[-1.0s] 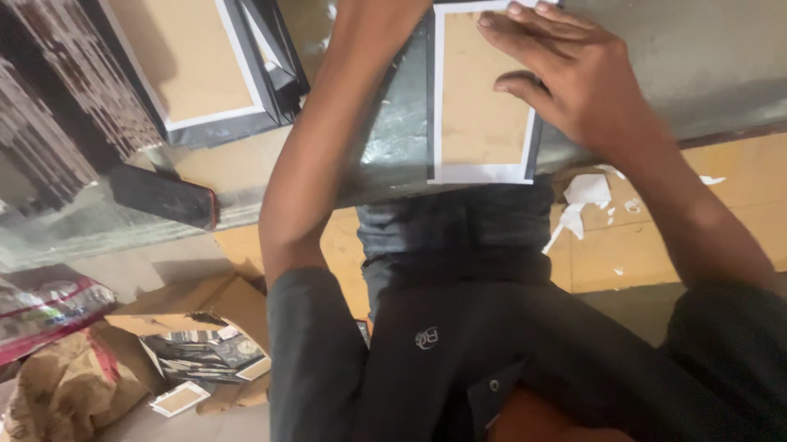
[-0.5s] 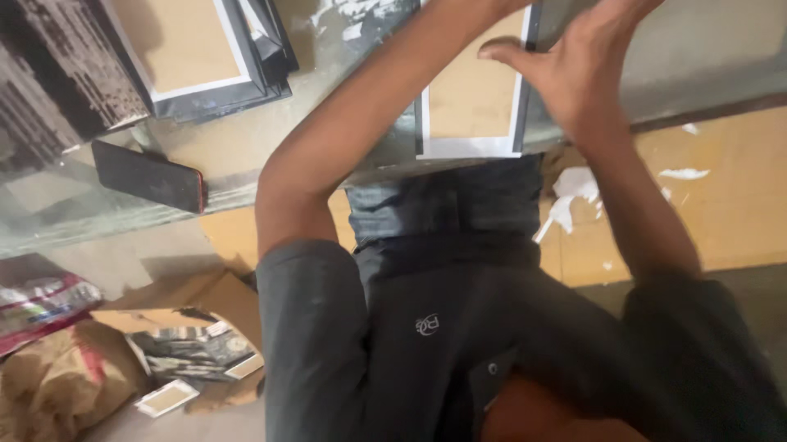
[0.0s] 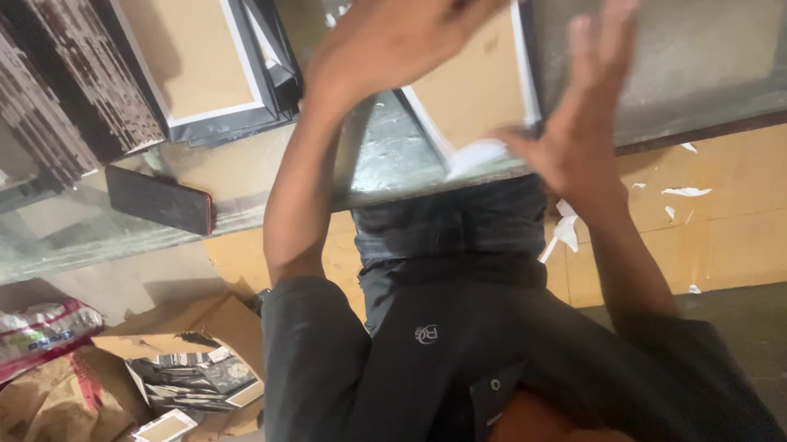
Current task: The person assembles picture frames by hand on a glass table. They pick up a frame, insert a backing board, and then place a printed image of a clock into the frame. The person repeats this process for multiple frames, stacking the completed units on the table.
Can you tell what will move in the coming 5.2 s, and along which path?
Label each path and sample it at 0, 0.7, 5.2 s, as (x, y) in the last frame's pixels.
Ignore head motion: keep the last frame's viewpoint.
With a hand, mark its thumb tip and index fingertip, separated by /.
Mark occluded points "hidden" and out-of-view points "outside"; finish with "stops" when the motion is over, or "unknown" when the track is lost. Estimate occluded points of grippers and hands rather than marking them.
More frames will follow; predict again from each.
tan backing board with black and white paper edges: (471, 79) (513, 110) hidden
right hand: (499, 133)/(612, 28) (635, 16)/(578, 34) (527, 158)/(608, 62)

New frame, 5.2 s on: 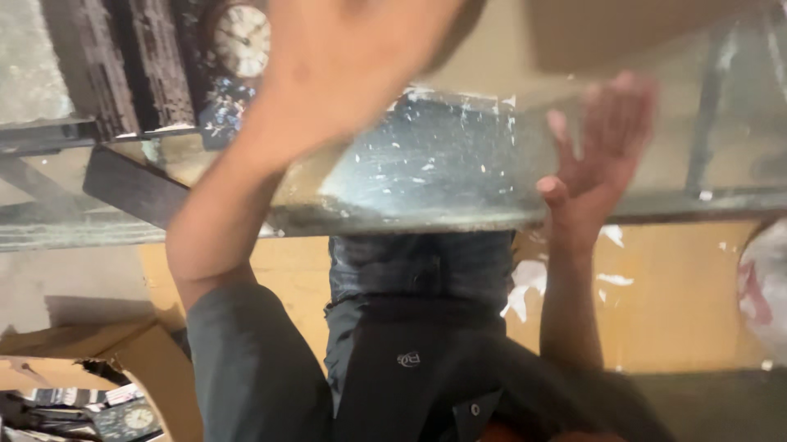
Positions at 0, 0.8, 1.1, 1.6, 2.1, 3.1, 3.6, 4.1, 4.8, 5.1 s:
tan backing board with paper edges and a dark spot: hidden (519, 117) (522, 129) (506, 132) (530, 143) (533, 116) (514, 94) (509, 121) (517, 149) (520, 142)
left hand: outside/(426, 13) (482, 91)/(527, 55) (475, 107)/(512, 66) (432, 119)/(460, 84) (530, 101)/(503, 102) unknown
right hand: (541, 178)/(609, 116) (579, 104)/(574, 72) (574, 107)/(560, 90) (522, 145)/(573, 87) (508, 169)/(613, 94) (585, 112)/(576, 104) (564, 126)/(598, 89) (519, 160)/(626, 104) (614, 96)/(612, 105) (601, 94)/(600, 106)

